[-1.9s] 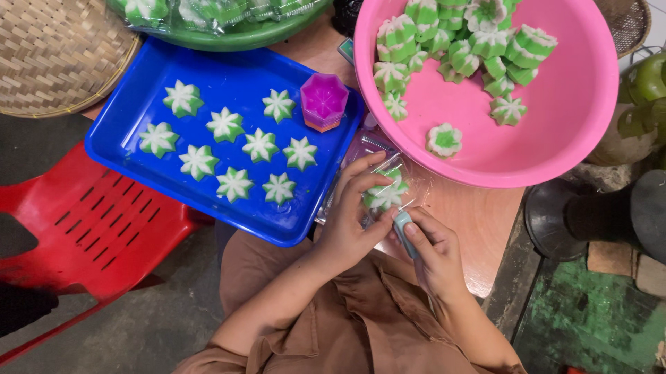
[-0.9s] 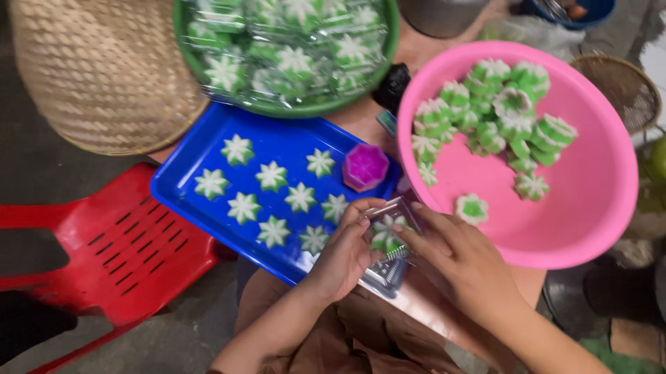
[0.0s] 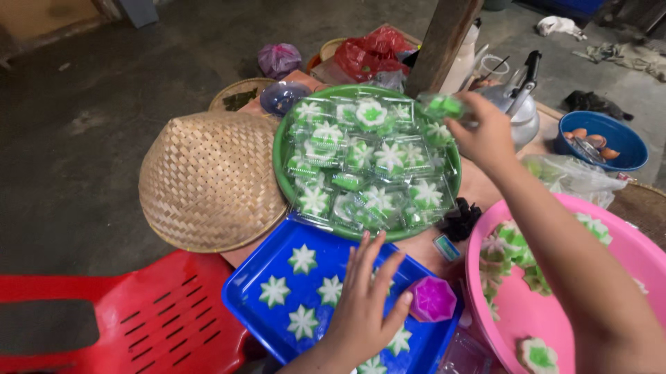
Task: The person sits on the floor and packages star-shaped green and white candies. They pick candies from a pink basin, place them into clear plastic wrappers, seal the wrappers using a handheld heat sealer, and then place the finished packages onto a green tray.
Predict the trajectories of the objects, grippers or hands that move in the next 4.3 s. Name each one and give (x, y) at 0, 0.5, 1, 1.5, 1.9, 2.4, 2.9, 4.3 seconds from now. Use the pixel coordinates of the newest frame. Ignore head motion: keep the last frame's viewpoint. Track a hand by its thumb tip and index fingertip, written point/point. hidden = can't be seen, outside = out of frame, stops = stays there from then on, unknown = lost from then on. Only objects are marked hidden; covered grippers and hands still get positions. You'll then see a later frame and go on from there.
clear plastic box with star candy inside: (442, 107) (436, 130) hidden hidden hidden hidden hidden hidden
clear plastic clamshell box: hidden hidden hidden outside outside outside (453, 335) (449, 352)
green and white star candy: hidden hidden hidden hidden hidden hidden (506, 256) outside
left hand: (409, 295)/(399, 253) (424, 308)/(420, 262) outside/(476, 316) outside/(445, 339) (391, 347)/(407, 336) outside/(482, 334) (447, 345)/(432, 291) (430, 341)/(431, 302)
right hand: (445, 121)/(456, 97) (445, 146)/(440, 113) (490, 269)/(484, 230) outside outside (563, 360)/(558, 335) (502, 265)/(508, 253) outside/(469, 352)

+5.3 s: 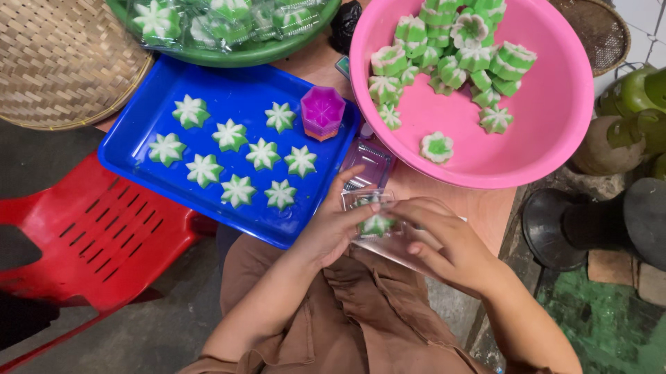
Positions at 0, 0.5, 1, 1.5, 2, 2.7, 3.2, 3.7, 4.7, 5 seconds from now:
small mint-green stapler: (440, 218) (434, 217) (381, 236) (374, 224) (373, 219) (424, 216) hidden hidden (433, 216) (433, 216)
clear plastic clamshell box: (371, 216) (366, 206) (348, 190) (347, 187) (349, 186) (353, 190) (331, 161) outside hidden hidden
green and white star candy: (375, 219) (367, 204) (350, 187) (347, 186) (349, 186) (355, 188) (331, 161) outside hidden hidden
left hand: (372, 207)/(362, 167) (365, 202)/(343, 151) (354, 193)/(314, 140) (355, 197)/(317, 148) (358, 197)/(326, 150) (350, 184)/(331, 148) (308, 153)/(297, 122) (301, 128)/(281, 84) (335, 171)/(326, 130) (338, 205)/(337, 176)
right hand: (409, 243)/(398, 207) (423, 231)/(429, 203) (387, 241)/(377, 220) (381, 232)/(372, 213) (381, 229)/(371, 212) (416, 228)/(423, 202) (356, 174)/(350, 143) outside (359, 53)/(349, 37) (355, 218)/(355, 198)

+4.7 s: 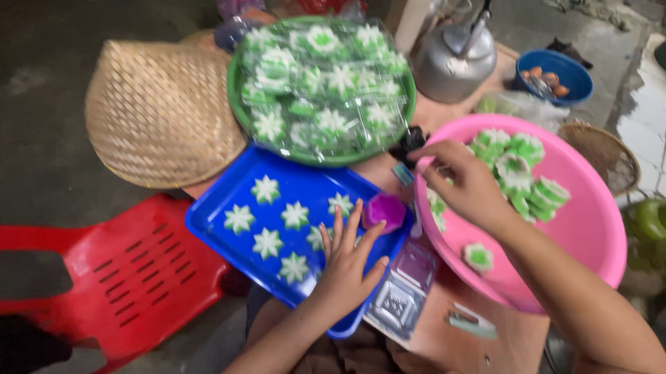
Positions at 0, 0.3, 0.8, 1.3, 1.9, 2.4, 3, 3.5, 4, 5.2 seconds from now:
clear plastic clamshell box: (404, 291) (404, 291) (404, 291) (411, 297) (410, 292) (414, 293) (421, 294) (424, 274) (416, 274) (420, 286)
green and white flower candy with green center: (444, 175) (444, 175) (444, 175) (444, 175) (444, 175) (444, 175) (444, 175) (444, 175) (442, 174) (433, 314)
left hand: (385, 262)/(383, 223) (386, 295)/(388, 267) (390, 348)/(394, 324) (395, 343)/(388, 315) (402, 344)/(391, 311) (407, 350)/(414, 334) (401, 321)/(415, 276) (427, 306)/(413, 255) (421, 309)/(408, 256) (409, 300)/(407, 269)
right hand: (424, 169)/(417, 156) (400, 311)/(401, 290) (408, 343)/(408, 328) (414, 351)/(413, 335) (419, 342)/(416, 330) (450, 322)/(448, 321) (436, 349)/(440, 362) (472, 205)/(463, 179) (454, 184)/(441, 171) (465, 331)/(429, 295)

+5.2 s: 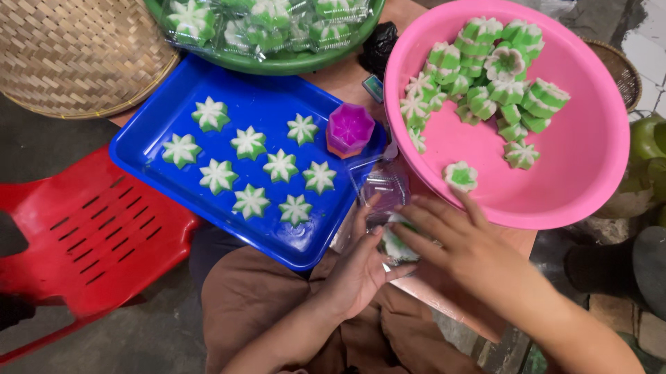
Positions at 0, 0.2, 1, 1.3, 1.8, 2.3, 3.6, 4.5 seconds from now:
small mint-green stapler: (447, 244) (447, 244) (445, 241) (438, 256) (404, 268) (402, 261) hidden hidden
clear plastic clamshell box: (387, 213) (389, 214) (386, 240) (375, 228) (372, 232) (374, 231) (354, 188) outside
green and white flower candy with green center: (400, 240) (404, 239) (385, 240) (374, 229) (373, 233) (375, 231) (355, 189) outside
left hand: (375, 229)/(375, 198) (378, 230)/(378, 196) (386, 265)/(368, 217) (382, 257)/(355, 208) (383, 264)/(361, 223) (385, 262)/(362, 219) (327, 178)/(343, 168) (317, 127)/(312, 78)
right hand: (434, 255)/(395, 221) (447, 257)/(430, 203) (434, 251)/(446, 222) (438, 273)/(436, 246) (410, 272)/(400, 248) (407, 272)/(401, 252) (392, 217)/(364, 188) outside

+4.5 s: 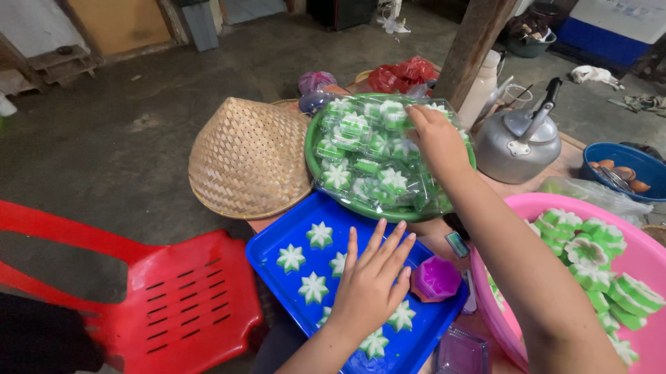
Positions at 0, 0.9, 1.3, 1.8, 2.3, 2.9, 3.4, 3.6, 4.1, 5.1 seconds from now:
clear plastic clamshell box: hidden outside outside outside (456, 372) outside (447, 356) (445, 360) (443, 356) (450, 371)
green and white star candy: hidden hidden hidden hidden hidden hidden (508, 246) (496, 244) (491, 245) outside
left hand: (408, 272)/(411, 235) outside/(417, 354) outside outside outside outside/(440, 347) outside/(435, 322) outside/(434, 324) outside/(436, 323) (434, 371)/(444, 338)
right hand: (408, 134)/(409, 106) outside outside outside outside outside (512, 291)/(513, 260) (487, 285)/(482, 245) (484, 282)/(471, 253) outside/(476, 368)

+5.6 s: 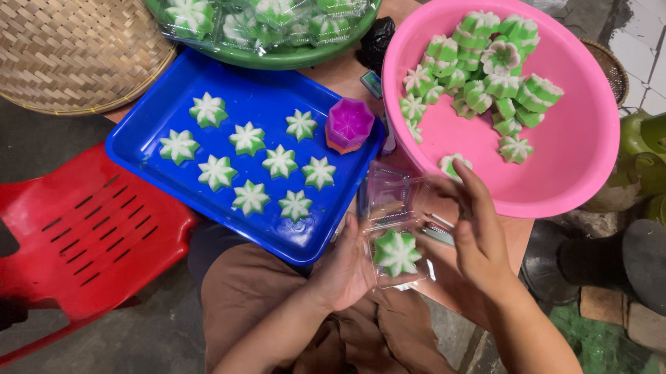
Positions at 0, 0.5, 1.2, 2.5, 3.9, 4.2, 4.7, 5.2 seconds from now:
small mint-green stapler: (438, 230) (445, 232) (450, 259) (405, 261) (448, 238) (446, 232) hidden hidden
clear plastic clamshell box: (395, 231) (390, 233) (380, 226) (374, 222) (377, 215) (366, 211) (326, 171) outside
green and white star candy: (396, 252) (387, 231) (378, 226) (375, 222) (374, 215) (367, 209) (326, 167) outside
left hand: (346, 212)/(398, 204) (391, 246)/(382, 197) (387, 250)/(369, 193) (388, 253)/(367, 193) (384, 240)/(362, 187) (375, 232)/(348, 179) (302, 161)/(327, 146) (250, 84)/(222, 34)
right hand: (459, 227)/(458, 167) (439, 246)/(450, 213) (441, 263)/(428, 241) (410, 272)/(396, 252) (434, 241)/(448, 218) (436, 238)/(448, 216) (362, 199)/(326, 167) outside

